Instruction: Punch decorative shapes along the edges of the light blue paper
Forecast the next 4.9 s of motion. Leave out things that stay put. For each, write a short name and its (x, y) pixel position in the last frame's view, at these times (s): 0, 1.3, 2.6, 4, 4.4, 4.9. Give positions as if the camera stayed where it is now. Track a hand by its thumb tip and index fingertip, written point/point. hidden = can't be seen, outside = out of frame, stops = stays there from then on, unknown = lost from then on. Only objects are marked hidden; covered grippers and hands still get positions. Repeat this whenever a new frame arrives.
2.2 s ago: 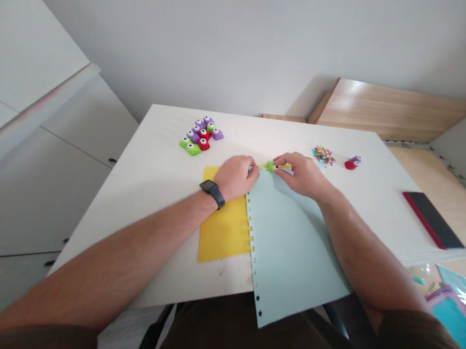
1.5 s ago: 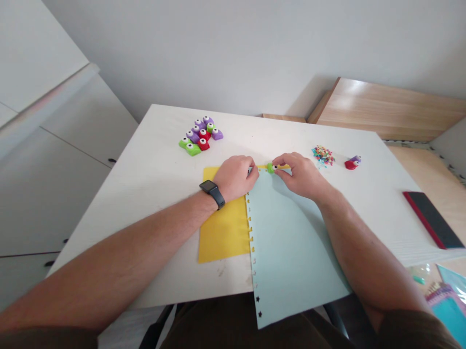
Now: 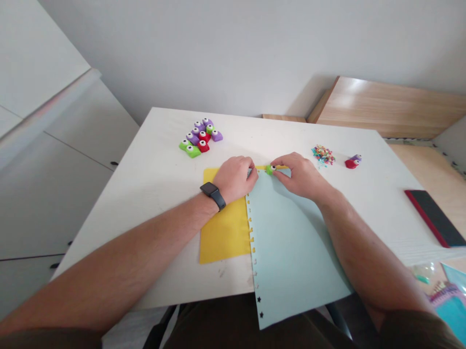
left hand: (254, 170)/(252, 173) (253, 169)/(252, 173) (268, 148)/(267, 153) (284, 154)/(275, 161) (277, 158)/(272, 165) (265, 176)/(268, 167)
right hand: (276, 173)/(271, 167) (276, 171)/(269, 170) (277, 174)/(270, 173) (277, 173)/(274, 180) (277, 173)/(273, 177) (274, 172)/(271, 172)

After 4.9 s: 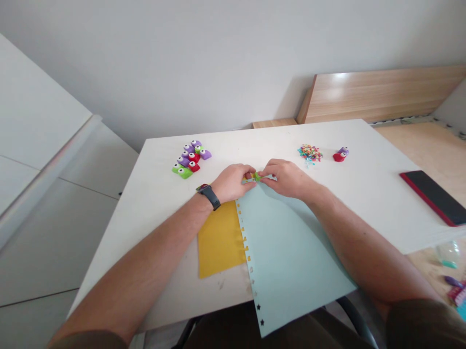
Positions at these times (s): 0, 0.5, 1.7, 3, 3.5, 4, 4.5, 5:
light blue paper sheet: (287, 244) (287, 243) (275, 245) (278, 247) stops
left hand: (255, 183)/(258, 175) (252, 178)/(256, 176) (252, 176)/(255, 176) (269, 159)/(265, 166) (267, 162)/(265, 169) (267, 162)/(264, 169) (258, 162)/(255, 168) (251, 176)/(251, 177)
right hand: (262, 179)/(260, 179) (264, 177)/(261, 178) (260, 173)/(262, 175) (265, 176)/(270, 173) (264, 176)/(269, 176) (264, 175)/(268, 176) (259, 173)/(269, 173) (257, 178)/(254, 175)

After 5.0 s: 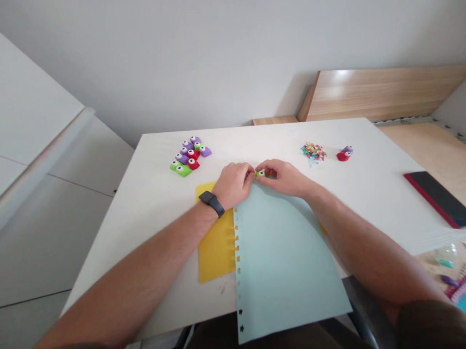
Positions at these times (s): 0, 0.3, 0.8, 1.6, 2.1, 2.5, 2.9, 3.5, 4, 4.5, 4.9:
small green craft punch: (260, 174) (260, 172) (265, 166) (265, 171) stops
right hand: (259, 177)/(256, 173) (262, 175)/(256, 169) (268, 168)/(263, 161) (266, 173)/(261, 167) stops

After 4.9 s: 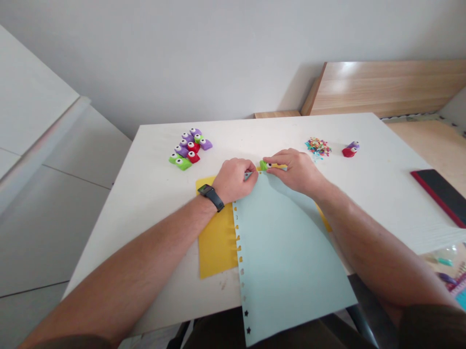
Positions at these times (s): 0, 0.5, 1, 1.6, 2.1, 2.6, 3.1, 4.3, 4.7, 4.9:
left hand: (257, 173)/(255, 176) (256, 172)/(254, 176) (256, 173)/(254, 176) (252, 157)/(251, 161) (268, 153)/(262, 164) (256, 174)/(252, 176) (257, 174)/(252, 176) (272, 155)/(266, 164) (270, 155)/(264, 165) (263, 160)/(260, 166)
right hand: (268, 169)/(263, 162) (268, 174)/(262, 168) (268, 175)/(263, 169) (268, 167)/(265, 168) (267, 166)/(268, 171) stops

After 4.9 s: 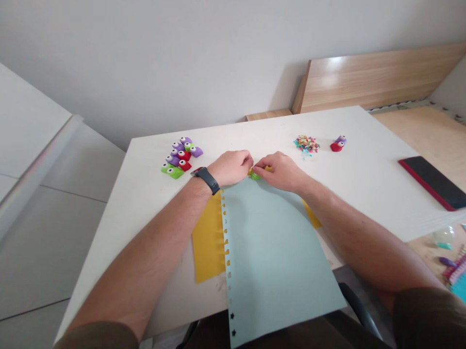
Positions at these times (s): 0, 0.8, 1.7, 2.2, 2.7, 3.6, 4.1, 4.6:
left hand: (253, 163)/(251, 168) (247, 175)/(251, 171) (260, 160)/(258, 169) (260, 160)/(257, 168) (259, 159)/(257, 168) (247, 176)/(249, 175) (246, 177)/(248, 176) (247, 168)/(246, 171)

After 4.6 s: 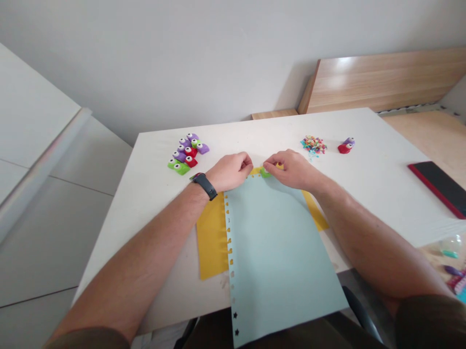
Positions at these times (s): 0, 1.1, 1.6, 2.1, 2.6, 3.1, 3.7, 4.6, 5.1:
left hand: (253, 167)/(252, 169) (257, 172)/(261, 169) (259, 168)/(261, 168) (272, 155)/(266, 165) (272, 158)/(267, 165) (271, 157)/(266, 165) (265, 154)/(261, 163) (252, 177)/(256, 174) (249, 178)/(255, 174)

